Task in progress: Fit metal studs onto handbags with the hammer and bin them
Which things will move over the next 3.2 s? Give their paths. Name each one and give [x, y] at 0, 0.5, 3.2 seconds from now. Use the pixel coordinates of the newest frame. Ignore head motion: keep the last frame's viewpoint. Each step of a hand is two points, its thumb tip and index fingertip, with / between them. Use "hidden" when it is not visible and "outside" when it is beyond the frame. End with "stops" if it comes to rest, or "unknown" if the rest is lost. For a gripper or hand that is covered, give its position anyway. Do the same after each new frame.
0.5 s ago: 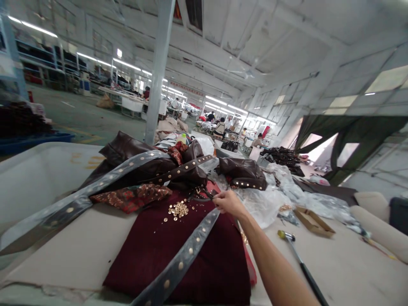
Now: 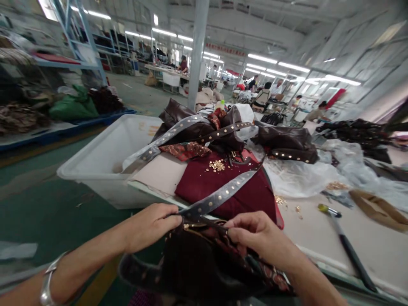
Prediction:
dark brown studded handbag: [207, 265] [198, 270] [250, 233]
short brown leather zipper pull: [218, 227] [210, 235] [248, 210]
left hand: [183, 216]/[172, 229] [189, 216]/[174, 236] [229, 216]/[247, 208]
right hand: [225, 232]/[222, 236] [223, 254]/[209, 242] [242, 210]/[238, 208]

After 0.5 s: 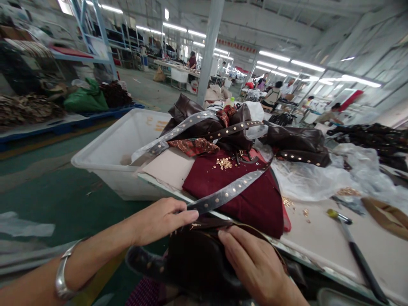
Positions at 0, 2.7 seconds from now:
dark brown studded handbag: [207, 262] [257, 232]
short brown leather zipper pull: [220, 229] [255, 209]
left hand: [199, 209]/[184, 228] [236, 214]/[256, 207]
right hand: [232, 249]/[218, 236] [249, 208]/[245, 207]

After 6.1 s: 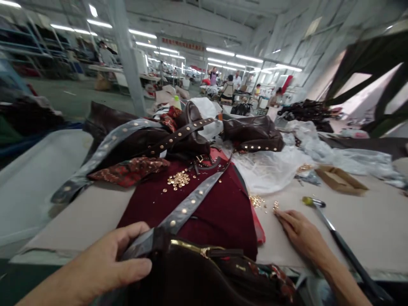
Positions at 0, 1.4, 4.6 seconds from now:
dark brown studded handbag: [201, 279] hidden outside

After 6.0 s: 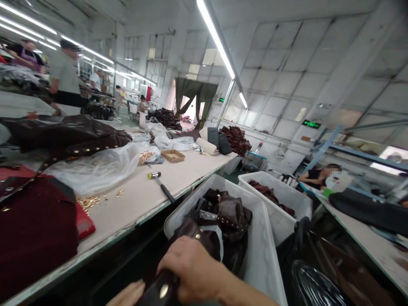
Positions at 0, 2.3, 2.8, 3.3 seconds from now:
dark brown studded handbag: [182, 259] hidden hidden [183, 219]
dark brown studded handbag: [67, 138] [47, 39] hidden hidden
right hand: [170, 281]/[163, 267] [129, 71]/[138, 73] unknown

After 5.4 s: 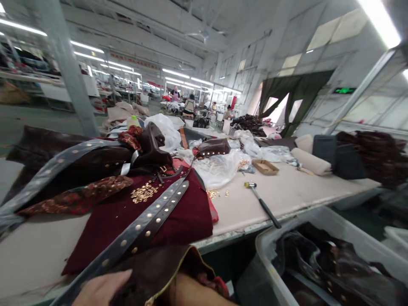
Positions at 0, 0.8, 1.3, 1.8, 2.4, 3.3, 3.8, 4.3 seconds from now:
dark brown studded handbag: [159, 276] hidden hidden [153, 280] outside outside outside [130, 269]
short brown leather zipper pull: [171, 176] [171, 176] [162, 176] [180, 191] [178, 268] [197, 278] [198, 285] [192, 234]
right hand: [146, 301]/[148, 295] [191, 179]/[188, 178] [162, 182]/[164, 180] [159, 203]/[166, 205] [128, 293]/[150, 281] [171, 286]/[177, 287] outside/[186, 269] [194, 240]/[193, 243]

